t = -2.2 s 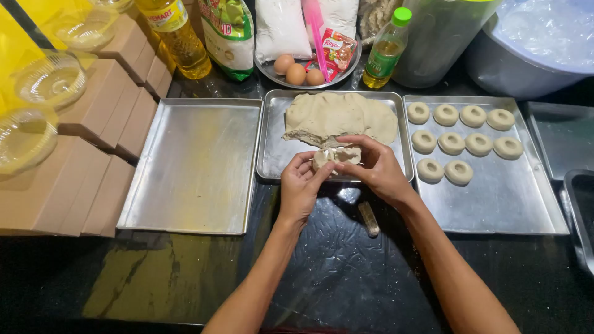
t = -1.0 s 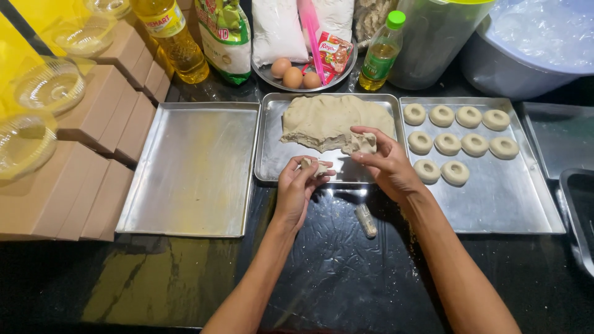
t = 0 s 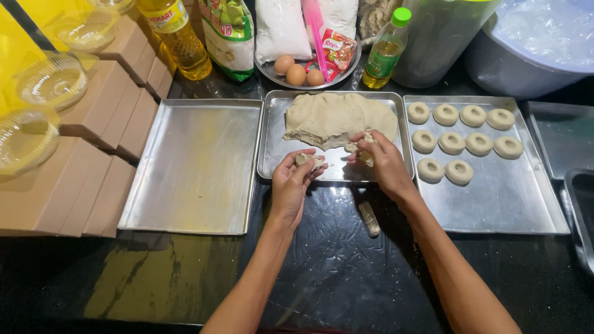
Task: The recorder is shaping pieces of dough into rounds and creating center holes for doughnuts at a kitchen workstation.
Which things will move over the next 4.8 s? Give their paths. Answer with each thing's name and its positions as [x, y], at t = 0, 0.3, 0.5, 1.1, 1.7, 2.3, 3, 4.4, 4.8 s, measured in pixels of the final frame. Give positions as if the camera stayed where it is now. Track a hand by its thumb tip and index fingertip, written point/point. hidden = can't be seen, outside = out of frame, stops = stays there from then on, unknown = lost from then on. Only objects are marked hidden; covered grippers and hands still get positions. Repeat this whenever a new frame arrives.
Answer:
small dough ball: [309, 162] [310, 162] [310, 162] [308, 163] [323, 170] [323, 181] [325, 186] [321, 181] [322, 180]
ragged dough scrap: [363, 148] hidden hidden hidden [361, 141] [361, 141] [350, 151] [353, 146] [356, 144]
left hand: [312, 160]/[315, 152] [314, 160]/[316, 152] [314, 161]/[316, 152] [311, 160]/[314, 152] [304, 156]/[324, 148] [322, 165]/[330, 156] [320, 166]/[336, 159] [335, 168]/[350, 165] [329, 162]/[344, 174]
right hand: [364, 143]/[353, 141] [346, 150]/[343, 138] [340, 158]/[341, 143] [334, 164]/[331, 151] [329, 164]/[323, 153] [334, 170]/[330, 154] [354, 151]/[351, 146] [358, 143]/[352, 138] [347, 154]/[343, 147]

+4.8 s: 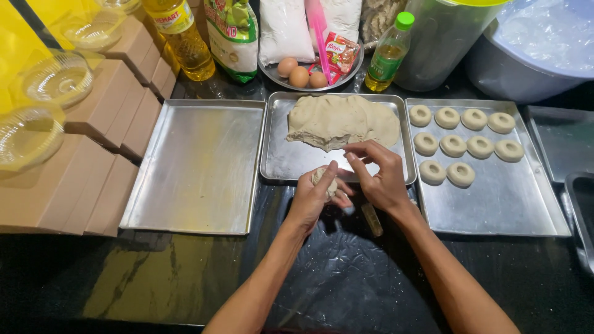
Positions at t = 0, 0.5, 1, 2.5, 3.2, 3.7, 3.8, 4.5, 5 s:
small dough ball: [325, 181] [326, 174] [329, 173] [342, 187] [371, 192] [363, 189] [367, 188] hidden hidden
left hand: [332, 163]/[347, 175] [310, 156]/[335, 157] [330, 163]/[344, 173] [337, 170]/[345, 190] [358, 185]/[371, 200] [349, 174]/[370, 194] [343, 171]/[371, 196] [330, 167]/[356, 194] [330, 169]/[356, 191]
right hand: [350, 156]/[347, 148] [330, 190]/[321, 159] [330, 192]/[321, 148] [333, 199]/[325, 165] [360, 201]/[353, 170] [358, 198]/[356, 175] [365, 192]/[361, 176] [382, 179]/[388, 211] [373, 180]/[377, 200]

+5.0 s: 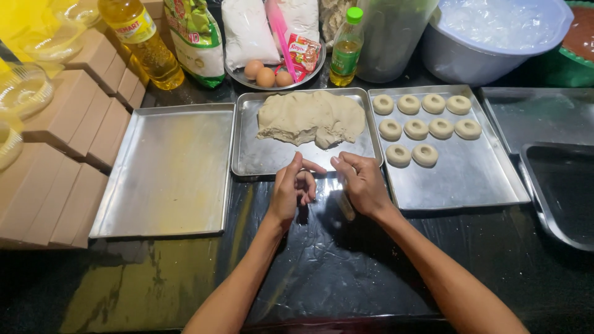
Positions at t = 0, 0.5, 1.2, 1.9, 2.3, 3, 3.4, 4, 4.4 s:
small dough ball: hidden [334, 169] [329, 175] [326, 201] [323, 189] [327, 195] hidden hidden hidden
left hand: [295, 154]/[323, 174] [289, 153]/[312, 163] [297, 159]/[311, 169] [323, 180]/[329, 199] [317, 166]/[335, 171] [321, 174]/[325, 198] [307, 178]/[354, 182] [315, 178]/[342, 172] [290, 168]/[347, 168]
right hand: [336, 160]/[343, 180] [322, 175]/[319, 159] [321, 186]/[318, 168] [319, 207]/[309, 168] [339, 182]/[326, 170] [329, 194]/[323, 182] [323, 211]/[327, 182] [364, 188]/[353, 207] [306, 218]/[300, 202]

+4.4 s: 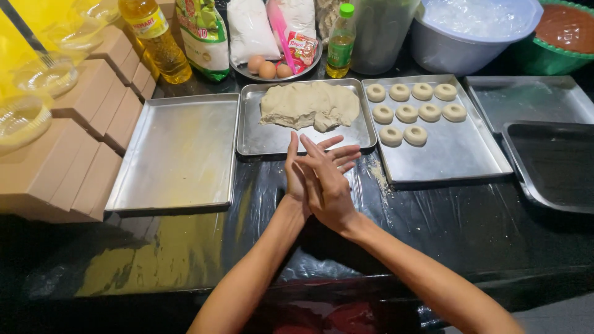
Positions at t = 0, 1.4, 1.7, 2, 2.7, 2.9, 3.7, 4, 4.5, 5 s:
small dough ball: hidden [319, 158] [312, 157] [316, 166] [324, 162] [320, 156] [334, 149] [339, 146] [332, 146] [329, 144]
left hand: [290, 133]/[342, 136] [325, 143]/[330, 132] [320, 142]/[330, 137] [319, 142]/[326, 165] [320, 147]/[329, 154] [331, 149]/[329, 147] [316, 132]/[313, 137] [319, 132]/[318, 135] [334, 141]/[334, 138] [313, 131]/[316, 128]
right hand: [305, 172]/[300, 157] [342, 142]/[340, 127] [346, 139]/[344, 131] [340, 143]/[332, 141] [322, 179]/[319, 142] [324, 182]/[319, 132] [322, 144]/[323, 132] [329, 143]/[326, 142] [331, 155]/[319, 141] [340, 130]/[318, 138]

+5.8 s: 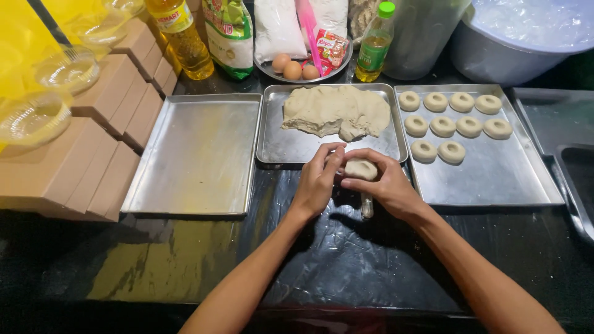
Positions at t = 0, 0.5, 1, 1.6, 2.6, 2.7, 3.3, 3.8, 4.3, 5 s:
small dough ball: [360, 170] [364, 173] [363, 175] hidden [347, 186] [348, 185] [336, 168] [330, 178] [329, 175] [350, 169]
left hand: [339, 151]/[344, 147] [346, 154]/[350, 152] [347, 155]/[352, 153] [333, 147]/[358, 154] [339, 149]/[378, 161] [346, 153]/[374, 154] [351, 161]/[358, 146] [321, 140]/[335, 183] [326, 143]/[322, 186] [354, 163]/[341, 135]
right hand: [345, 182]/[343, 160] [350, 171]/[340, 172] [350, 173]/[341, 168] [368, 158]/[365, 188] [352, 157]/[352, 124] [355, 154]/[358, 122] [366, 156]/[364, 136] [359, 161]/[357, 146] [353, 164]/[347, 156] [343, 190]/[342, 144]

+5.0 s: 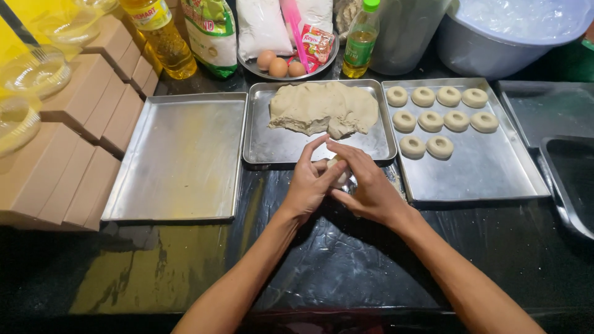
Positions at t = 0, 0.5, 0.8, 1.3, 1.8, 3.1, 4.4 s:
small dough ball: [339, 171] [349, 163] [345, 166] [354, 165] [365, 164] hidden [323, 168]
left hand: [343, 165]/[329, 137] [331, 155]/[334, 151] [335, 160]/[331, 149] [341, 160]/[340, 153] [314, 144]/[329, 154] [312, 153]/[353, 154] [342, 159]/[350, 147]
right hand: [332, 192]/[330, 146] [345, 174]/[343, 151] [334, 181]/[336, 152] [342, 170]/[348, 158] [349, 157]/[340, 139] [295, 214]/[293, 164] [358, 153]/[358, 134]

